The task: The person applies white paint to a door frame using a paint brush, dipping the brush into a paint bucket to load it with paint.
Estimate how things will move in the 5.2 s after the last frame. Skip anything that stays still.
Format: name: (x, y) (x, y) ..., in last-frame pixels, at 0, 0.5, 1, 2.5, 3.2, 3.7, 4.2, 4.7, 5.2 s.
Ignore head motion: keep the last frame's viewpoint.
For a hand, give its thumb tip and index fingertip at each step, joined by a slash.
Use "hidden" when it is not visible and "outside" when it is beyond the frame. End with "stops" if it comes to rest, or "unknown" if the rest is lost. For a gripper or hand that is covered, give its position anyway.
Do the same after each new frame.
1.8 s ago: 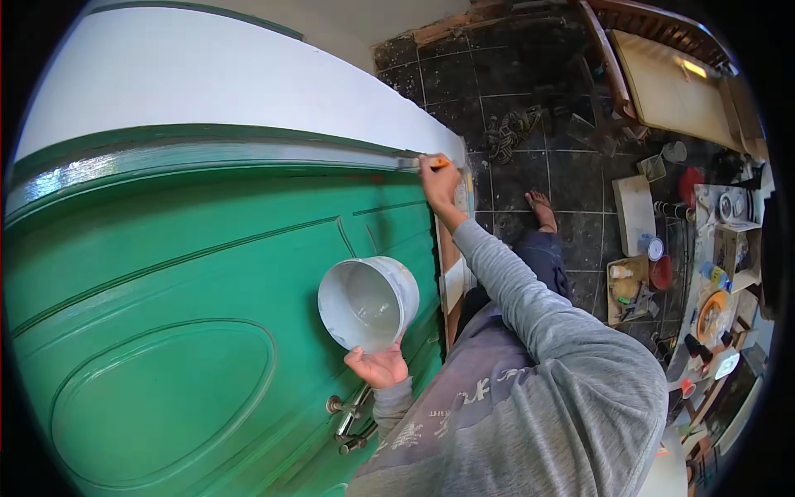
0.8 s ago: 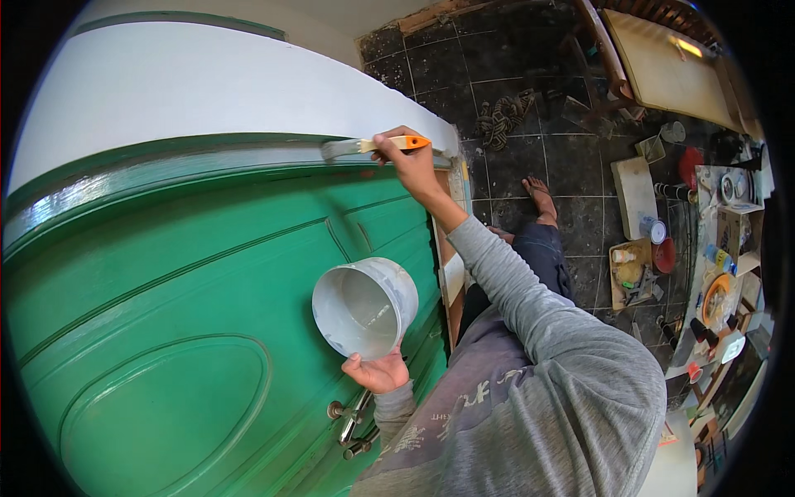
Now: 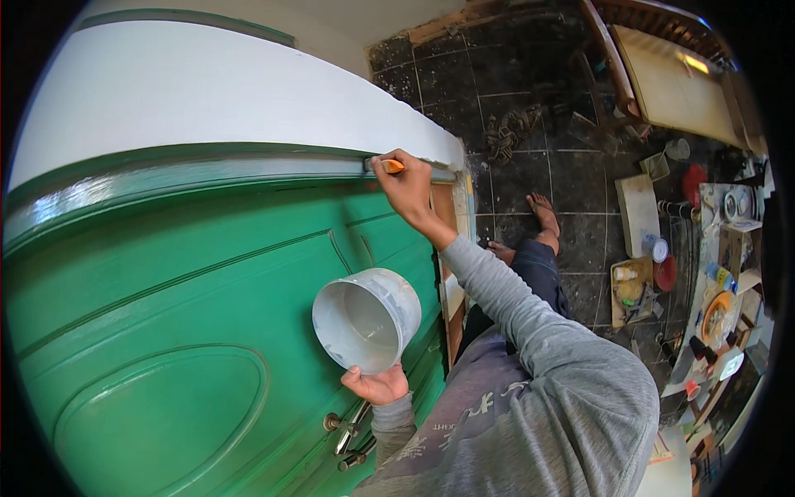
paint brush with orange-tipped handle: (383, 166) (238, 126) (320, 140) (366, 156) (403, 182) (474, 234) (502, 115) (523, 64) (491, 128)
small white paint bucket: (366, 319) (371, 321) (367, 321) (369, 323) (391, 300) (456, 223) (485, 177) (482, 163) (493, 161)
left hand: (349, 367)/(346, 332) (357, 366)/(357, 331) (353, 367)/(353, 331) (355, 371)/(353, 335) (375, 346)/(375, 314) (435, 285)/(424, 244) (475, 244)/(446, 209) (483, 224)/(456, 207) (495, 216)/(467, 200)
right hand: (377, 160)/(384, 163) (231, 111)/(240, 120) (310, 137)/(321, 140) (358, 147)/(362, 152) (399, 164)/(415, 165) (492, 239)/(476, 226) (501, 126)/(494, 109) (522, 63)/(514, 48) (498, 133)/(488, 123)

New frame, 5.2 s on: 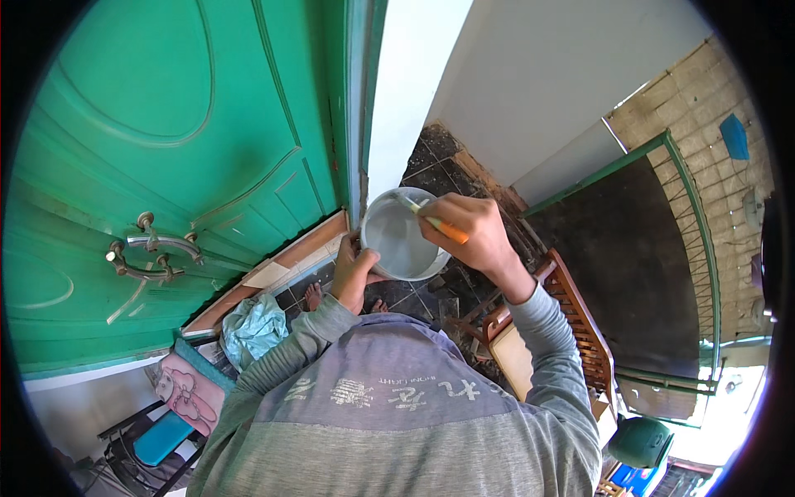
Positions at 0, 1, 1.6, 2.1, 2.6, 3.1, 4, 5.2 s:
paint brush with orange-tipped handle: (430, 217) (457, 226) (436, 209) (404, 67) (400, 52) (393, 103) (383, 113) (372, 122)
small white paint bucket: (405, 235) (369, 217) (345, 197) (309, 192) (288, 194) (281, 193) (276, 197) (268, 197)
left hand: (374, 251)/(369, 232) (338, 242)/(340, 227) (317, 223)/(319, 209) (278, 217)/(284, 206) (252, 213)/(267, 201) (245, 210)/(263, 197) (239, 211)/(259, 198) (230, 213)/(250, 198)
right hand: (429, 222)/(432, 215) (459, 220)/(461, 225) (439, 200)/(441, 208) (417, 65)/(413, 71) (404, 44)/(400, 51) (397, 95)/(394, 103) (388, 108)/(385, 113) (374, 121)/(371, 127)

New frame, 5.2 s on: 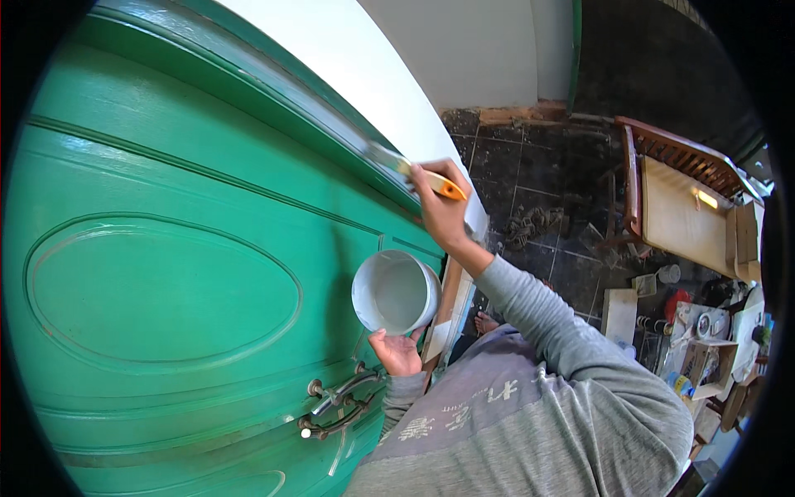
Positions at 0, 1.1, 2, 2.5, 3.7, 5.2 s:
paint brush with orange-tipped handle: (415, 173) (446, 209) (343, 118) (393, 142) (437, 205) (428, 179)
right hand: (415, 170)/(418, 177) (442, 199)/(445, 205) (336, 107)/(343, 116) (397, 132)/(400, 143) (439, 199)/(441, 205) (428, 173)/(430, 179)

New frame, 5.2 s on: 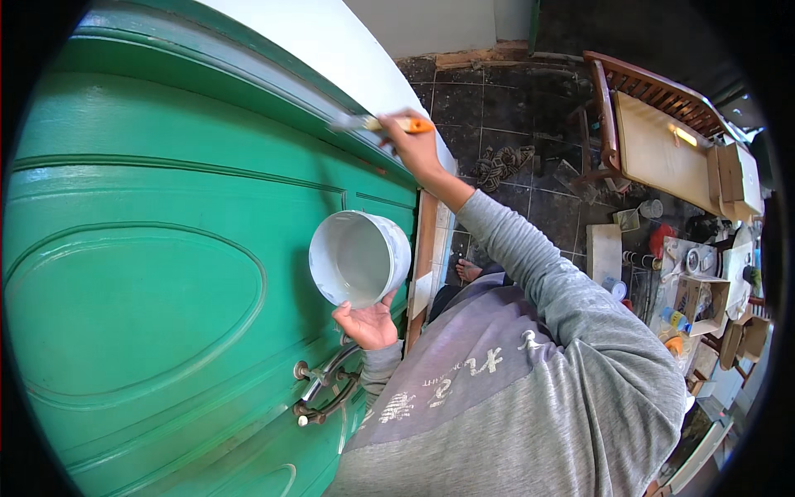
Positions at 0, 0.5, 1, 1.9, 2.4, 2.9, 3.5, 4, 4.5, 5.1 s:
paint brush with orange-tipped handle: (381, 124) (470, 138) (459, 188) (516, 114) (518, 112) (535, 96) (504, 96) (487, 108) (458, 109) (407, 82)
small white paint bucket: (359, 258) (384, 245) (447, 199) (488, 172) (491, 162) (479, 157) (445, 169) (427, 174) (409, 180) (377, 179)
left hand: (343, 301)/(345, 270) (363, 292)/(370, 266) (427, 243)/(418, 217) (482, 219)/(454, 196) (493, 200)/(468, 192) (480, 197)/(459, 191) (452, 211)/(433, 202) (431, 220)/(417, 212) (415, 223)/(402, 216) (383, 225)/(372, 216)
right hand: (381, 118)/(384, 125) (475, 131)/(476, 131) (468, 190)/(464, 179) (516, 118)/(505, 105) (510, 108)/(512, 107) (528, 97)/(524, 87) (501, 91)/(499, 92) (486, 104)/(482, 100) (457, 107)/(453, 105) (404, 69)/(407, 78)

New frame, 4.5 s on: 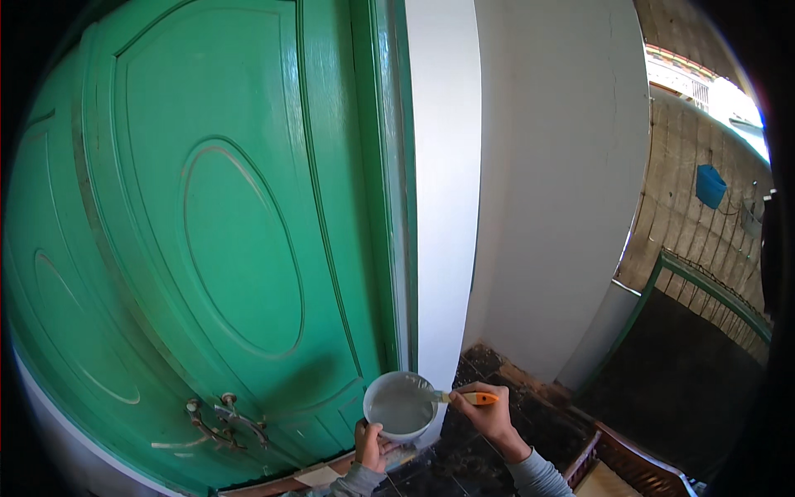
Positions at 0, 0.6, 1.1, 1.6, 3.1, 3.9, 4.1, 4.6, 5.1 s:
paint brush with orange-tipped handle: (455, 398) (447, 365) (457, 63) (437, 191) (417, 180) (412, 287) (421, 189) (415, 213) (415, 311)
small white paint bucket: (400, 406) (387, 389) (376, 390) (372, 390) (364, 395) (360, 397) (360, 393) (360, 395) (353, 396)
left hand: (377, 425)/(376, 417) (363, 408)/(364, 400) (349, 409)/(354, 399) (344, 408)/(348, 396) (332, 409)/(343, 398) (326, 408)/(341, 399) (326, 404)/(342, 396) (325, 406)/(342, 397) (321, 407)/(336, 399)
right hand: (454, 396)/(456, 394) (451, 359)/(449, 364) (460, 56)/(464, 57) (433, 188)/(440, 187) (415, 180)/(420, 176) (411, 278)/(420, 282) (412, 191)/(424, 192) (408, 215)/(418, 217) (410, 311)/(419, 314)

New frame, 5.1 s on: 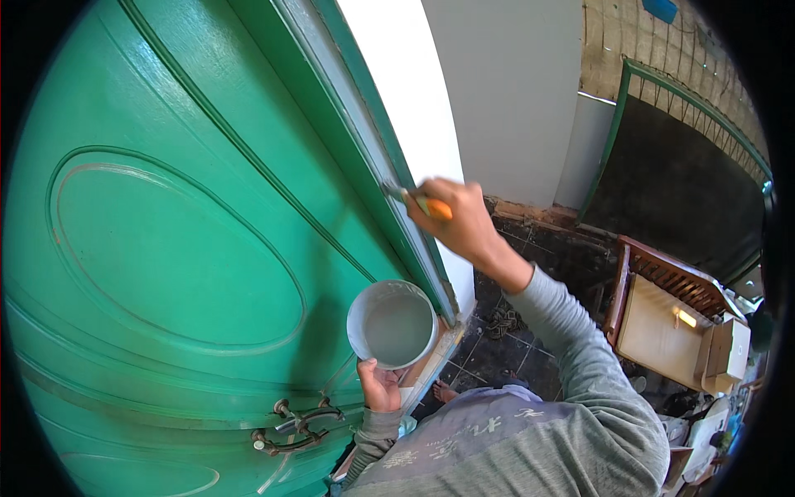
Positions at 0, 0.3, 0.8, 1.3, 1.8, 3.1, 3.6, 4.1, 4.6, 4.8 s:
paint brush with orange-tipped handle: (415, 200) (384, 84) (426, 206) (431, 213) (434, 214) (431, 226) (430, 238) (433, 251) (447, 280) (441, 253)
small white paint bucket: (391, 324) (387, 325) (380, 327) (376, 331) (367, 329) (369, 326) (370, 326) (372, 327) (370, 330) (368, 332)
right hand: (409, 203)/(422, 202) (368, 84)/(379, 75) (424, 201)/(428, 201) (438, 207)/(433, 211) (431, 205)/(426, 209) (429, 216)/(427, 223) (433, 236)/(431, 238) (433, 248)/(435, 253) (449, 275)/(447, 280) (441, 245)/(438, 251)

